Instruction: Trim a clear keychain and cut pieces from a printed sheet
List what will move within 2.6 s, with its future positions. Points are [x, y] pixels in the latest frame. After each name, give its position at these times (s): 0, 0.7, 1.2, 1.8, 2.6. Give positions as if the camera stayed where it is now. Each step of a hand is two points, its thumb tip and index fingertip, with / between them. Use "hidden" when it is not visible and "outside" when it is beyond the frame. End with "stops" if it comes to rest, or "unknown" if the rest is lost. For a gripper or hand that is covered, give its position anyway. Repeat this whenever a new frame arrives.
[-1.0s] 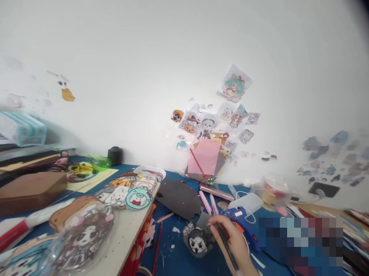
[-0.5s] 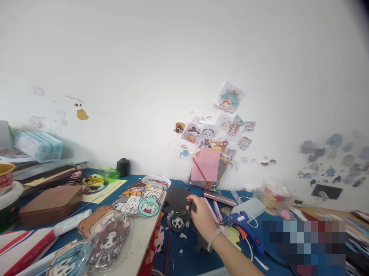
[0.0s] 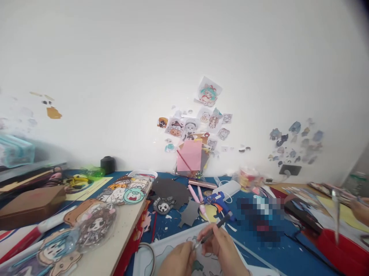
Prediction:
black pen-style craft knife: [211, 232] [208, 233] [205, 232] [201, 247] hidden
clear keychain with brown-haired girl: [96, 225] [96, 225] [96, 225] [94, 214] [194, 243]
right hand: [213, 223]/[203, 235] [205, 233]/[197, 243] [195, 233]/[194, 250] [193, 242]/[189, 235] [211, 233]/[192, 229]

